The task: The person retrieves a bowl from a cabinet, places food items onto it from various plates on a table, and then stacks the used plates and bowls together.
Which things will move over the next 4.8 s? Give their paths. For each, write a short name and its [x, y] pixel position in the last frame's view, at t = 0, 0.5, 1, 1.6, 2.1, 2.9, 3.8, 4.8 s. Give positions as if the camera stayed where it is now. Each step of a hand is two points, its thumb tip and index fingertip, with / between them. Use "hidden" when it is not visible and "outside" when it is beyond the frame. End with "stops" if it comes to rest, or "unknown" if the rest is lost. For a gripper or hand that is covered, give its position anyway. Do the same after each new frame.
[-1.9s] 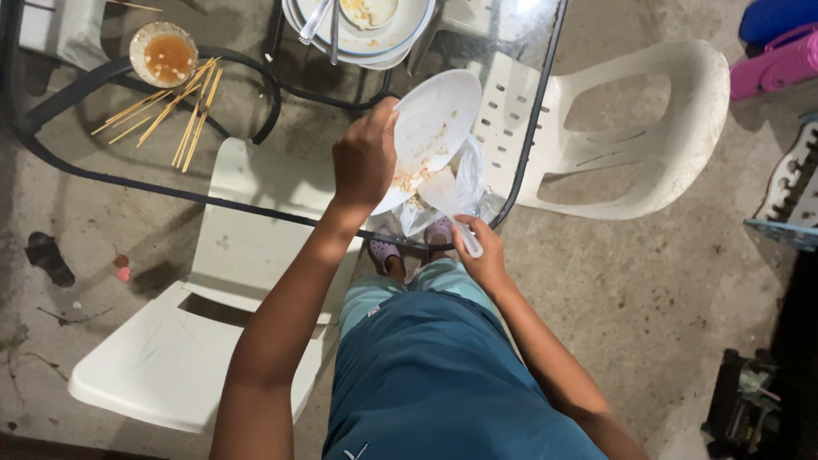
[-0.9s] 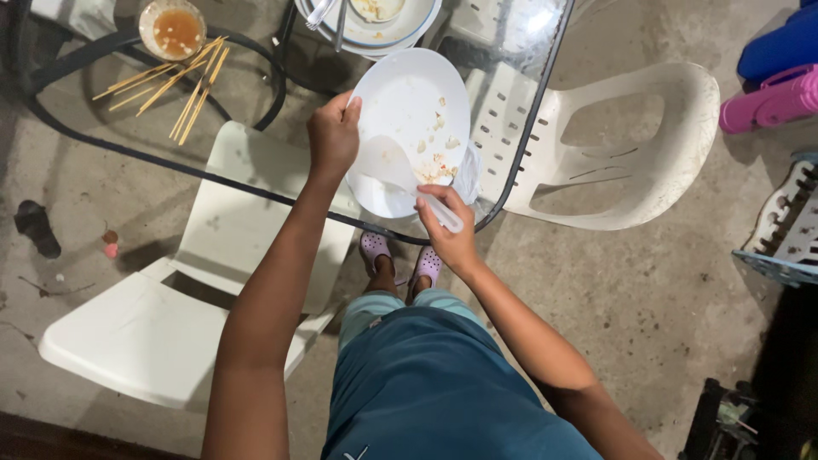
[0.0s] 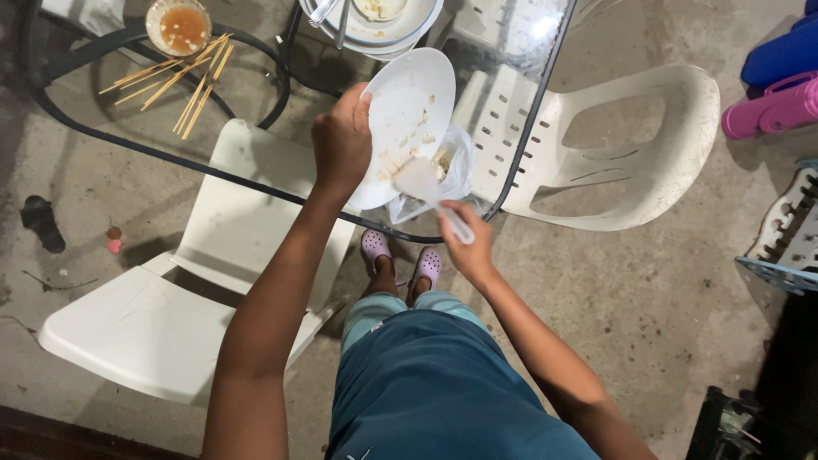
large white plate: [403, 124] [414, 124] [414, 122] [420, 119] [419, 119] [412, 121] [416, 115] [411, 112]
translucent rice paddle: [429, 194] [430, 191] [441, 193] [452, 172] [468, 154] [474, 144] [463, 162] [468, 169]
left hand: [367, 93]/[367, 85] [376, 94]/[376, 86] [377, 89]/[379, 81] [387, 87]/[388, 77] [382, 85]/[384, 76] [374, 83]/[376, 75] [379, 82]/[379, 72] [374, 77]/[374, 66]
right hand: [442, 216]/[443, 205] [436, 214]/[438, 201] [444, 213]/[447, 200] [458, 192]/[461, 184] [476, 172]/[481, 163] [491, 155]/[491, 147] [465, 169]/[469, 157] [466, 177]/[468, 169]

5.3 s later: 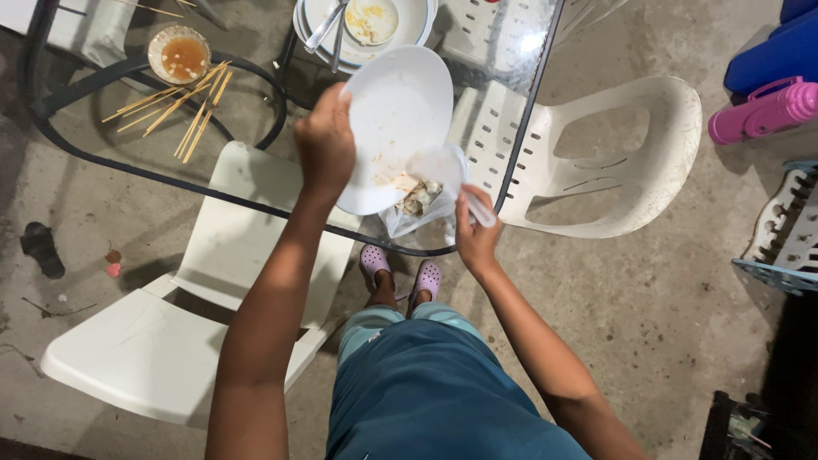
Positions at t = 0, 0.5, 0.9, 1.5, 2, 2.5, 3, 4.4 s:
large white plate: [394, 129] [391, 145] [399, 133] [405, 142] [401, 139] [394, 126] [396, 132] [342, 131]
translucent rice paddle: [452, 183] [434, 147] [444, 158] [464, 143] [462, 143] [438, 179] [416, 167] [349, 147]
left hand: [347, 96]/[349, 85] [347, 109]/[346, 101] [354, 101]/[354, 92] [362, 104]/[363, 96] [357, 103]/[357, 95] [350, 96]/[350, 88] [349, 107]/[348, 97] [263, 144]/[276, 142]
right hand: [458, 196]/[461, 188] [446, 158]/[448, 145] [456, 178]/[454, 169] [481, 156]/[478, 145] [479, 154]/[475, 143] [450, 191]/[449, 183] [430, 184]/[429, 172] [372, 186]/[349, 157]

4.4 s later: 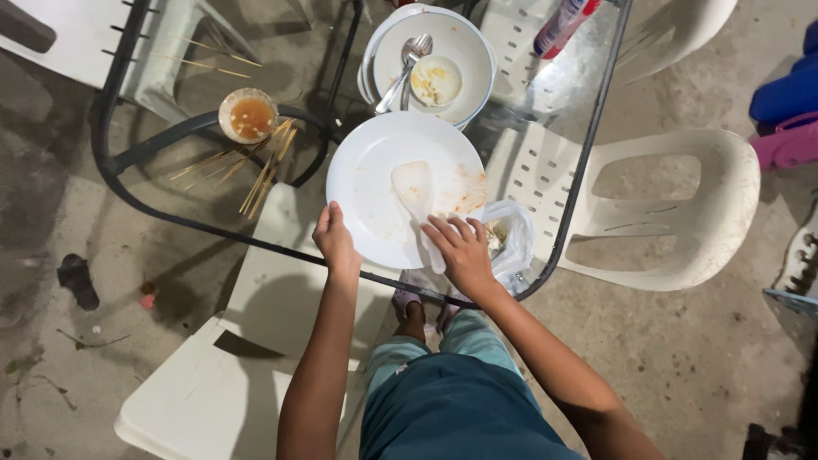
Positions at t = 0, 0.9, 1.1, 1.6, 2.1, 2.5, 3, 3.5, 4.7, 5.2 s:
large white plate: [406, 189] [345, 110] [354, 112] [419, 117] [541, 135] [546, 138] [534, 129] [459, 103] [536, 131] [547, 129]
translucent rice paddle: [418, 208] [420, 94] [419, 91] [416, 83] [414, 76] [414, 76] [378, 68] [368, 61] [406, 62] [408, 64]
blue-rimmed white bowl: [433, 69] [433, 69] [433, 69] [433, 69] [433, 69] [429, 79] [393, 71] [384, 68] [418, 71] [421, 71]
small white bowl: [436, 80] [436, 80] [436, 80] [436, 80] [436, 80] [436, 80] [405, 71] [394, 67] [425, 73] [428, 73]
metal cutlery: [405, 74] [405, 74] [405, 74] [405, 74] [405, 74] [405, 74] [356, 99] [342, 92] [379, 89] [383, 92]
left hand: [332, 204]/[341, 199] [285, 164]/[285, 154] [296, 164]/[295, 159] [356, 157]/[355, 153] [420, 146]/[423, 148] [419, 133]/[421, 139] [380, 129]/[375, 124] [366, 127]/[368, 123] [397, 121]/[402, 127] [403, 122]/[399, 130]
right hand: [444, 249]/[426, 224] [438, 132]/[433, 98] [426, 122]/[425, 105] [493, 130]/[491, 123] [616, 157]/[607, 148] [622, 156]/[612, 148] [608, 145]/[597, 136] [525, 100]/[512, 100] [611, 143]/[598, 137] [625, 142]/[612, 134]

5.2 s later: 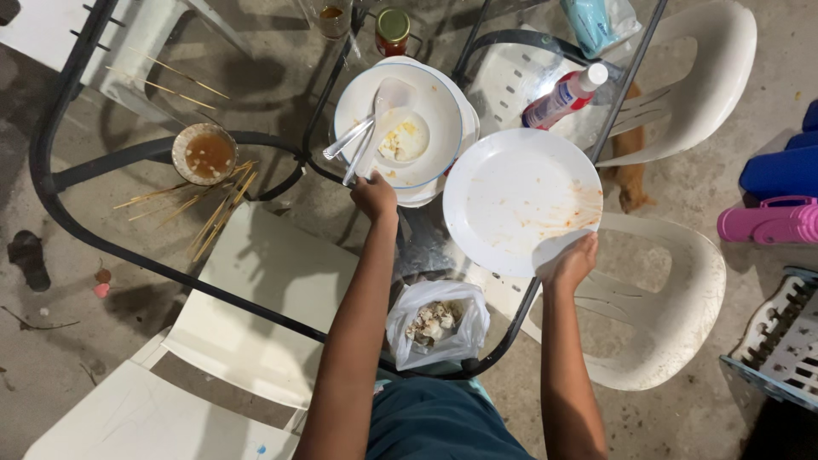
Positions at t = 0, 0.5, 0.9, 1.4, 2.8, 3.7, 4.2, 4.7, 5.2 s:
large white plate: [521, 202] [525, 203] [528, 208] [525, 206] [521, 202] [458, 163] [420, 137] [414, 136] hidden
translucent rice paddle: [385, 116] [383, 110] [383, 109] [382, 109] [368, 114] [307, 120] [368, 111] [383, 107] [381, 109]
blue-rimmed white bowl: [397, 125] [398, 121] [404, 119] [400, 117] [388, 125] [323, 128] [377, 125] [392, 118] [392, 119]
small white bowl: [401, 135] [398, 133] [400, 133] [395, 129] [383, 139] [325, 146] [374, 143] [388, 136] [389, 138]
metal cutlery: [357, 138] [354, 133] [356, 132] [352, 127] [340, 137] [268, 135] [325, 128] [343, 119] [344, 121]
red-patterned white plate: [409, 125] [420, 131] [435, 124] [431, 123] [444, 119] [422, 109] [434, 72] [435, 59] [439, 54]
left hand: [374, 172]/[370, 176] [366, 171]/[361, 176] [375, 158]/[363, 164] [368, 162]/[361, 172] [356, 164]/[353, 161] [288, 171]/[281, 164] [336, 162]/[333, 154] [354, 154]/[352, 150] [355, 155]/[353, 151]
right hand: [595, 235]/[584, 221] [596, 238]/[588, 225] [599, 243]/[590, 230] [593, 240]/[584, 226] [593, 231]/[583, 221] [528, 172]/[518, 168] [480, 142]/[479, 145] [478, 133]/[480, 137] [464, 161]/[461, 164]

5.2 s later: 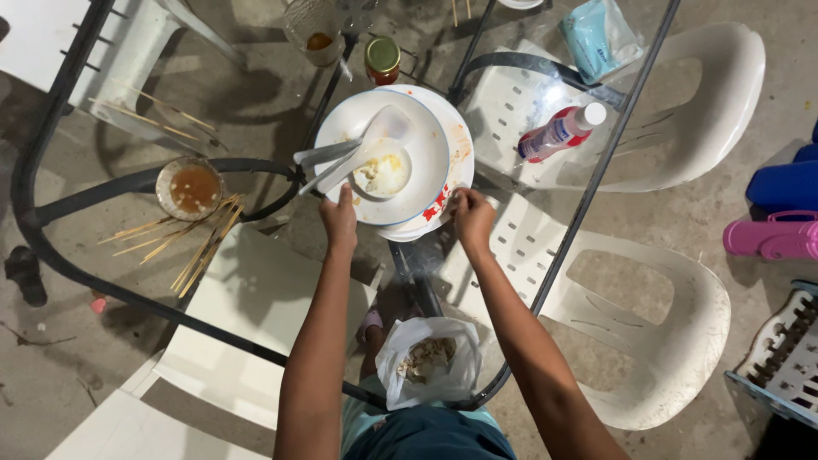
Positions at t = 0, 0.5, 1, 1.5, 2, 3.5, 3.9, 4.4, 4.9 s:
translucent rice paddle: [373, 138] [380, 138] [390, 137] [393, 137] [387, 129] stops
blue-rimmed white bowl: [381, 156] [388, 156] [405, 154] [408, 152] [402, 155] stops
small white bowl: [381, 169] [389, 167] [402, 165] [408, 165] [405, 169] [405, 169] hidden hidden hidden
metal cutlery: [332, 157] [340, 158] [353, 162] [356, 166] [344, 173] [344, 173] [344, 173] [344, 173] [361, 162]
small patterned sauce bowl: [189, 189] [189, 189] [189, 189] [189, 189] [189, 189] [251, 181] [385, 177] [413, 171] [399, 163]
left hand: [346, 186]/[345, 180] [354, 188]/[326, 183] [371, 184]/[350, 178] [378, 186]/[378, 186] [346, 204]/[336, 194] [237, 202]/[242, 204] [358, 187]/[364, 188] [388, 179]/[394, 187] [367, 162]/[351, 149]
right hand: [459, 192]/[455, 194] [468, 182]/[458, 189] [464, 183]/[455, 195] [477, 190]/[463, 191] [446, 190]/[447, 180] [349, 213]/[343, 210] [448, 198]/[437, 198] [484, 195]/[470, 196] [467, 174]/[458, 175]

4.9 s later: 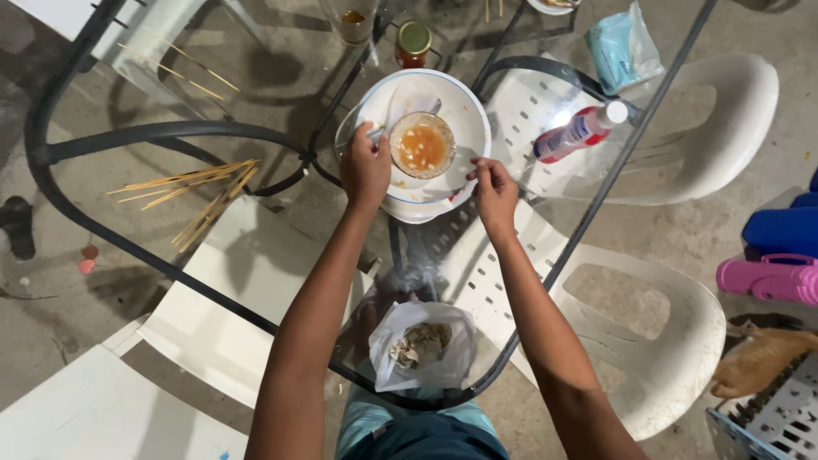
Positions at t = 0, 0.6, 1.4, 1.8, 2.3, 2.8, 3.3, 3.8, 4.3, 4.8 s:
translucent rice paddle: [409, 105] [409, 105] [409, 105] [409, 105] [409, 105] [409, 105] [409, 105] [409, 105] [423, 121] [460, 166]
blue-rimmed white bowl: [422, 135] [422, 135] [422, 135] [422, 135] [422, 135] [422, 135] [422, 135] [422, 135] [429, 155] [461, 213]
metal cutlery: [381, 133] [364, 119] [364, 119] [364, 119] [364, 119] [364, 119] [364, 119] [364, 119] [373, 129] [412, 180]
small patterned sauce bowl: [422, 144] [422, 144] [422, 144] [422, 144] [422, 144] [422, 144] [422, 144] [422, 144] [417, 159] [444, 213]
clear drinking glass: [351, 15] [351, 15] [351, 6] [438, 110] [483, 122] [465, 123] [456, 131] [456, 131] [465, 164] [494, 220]
white serving dish: [408, 151] [408, 151] [408, 151] [408, 151] [408, 151] [408, 151] [408, 151] [408, 151] [415, 171] [443, 221]
left hand: [385, 138]/[370, 124] [372, 50]/[318, 15] [378, 24]/outside [448, 120]/[433, 46] [382, 85]/[368, 70] [358, 123]/[349, 110] [349, 207]/[338, 207] [350, 161]/[355, 165] [367, 158]/[360, 165] [390, 197]/[377, 190]
right hand: [482, 162]/[472, 163] [446, 95]/[448, 92] [491, 104]/[490, 97] [425, 171]/[474, 100] [458, 131]/[514, 101] [445, 141]/[493, 108] [485, 115]/[503, 109] [489, 95]/[461, 110] [497, 150]/[486, 148] [527, 213]/[521, 203]

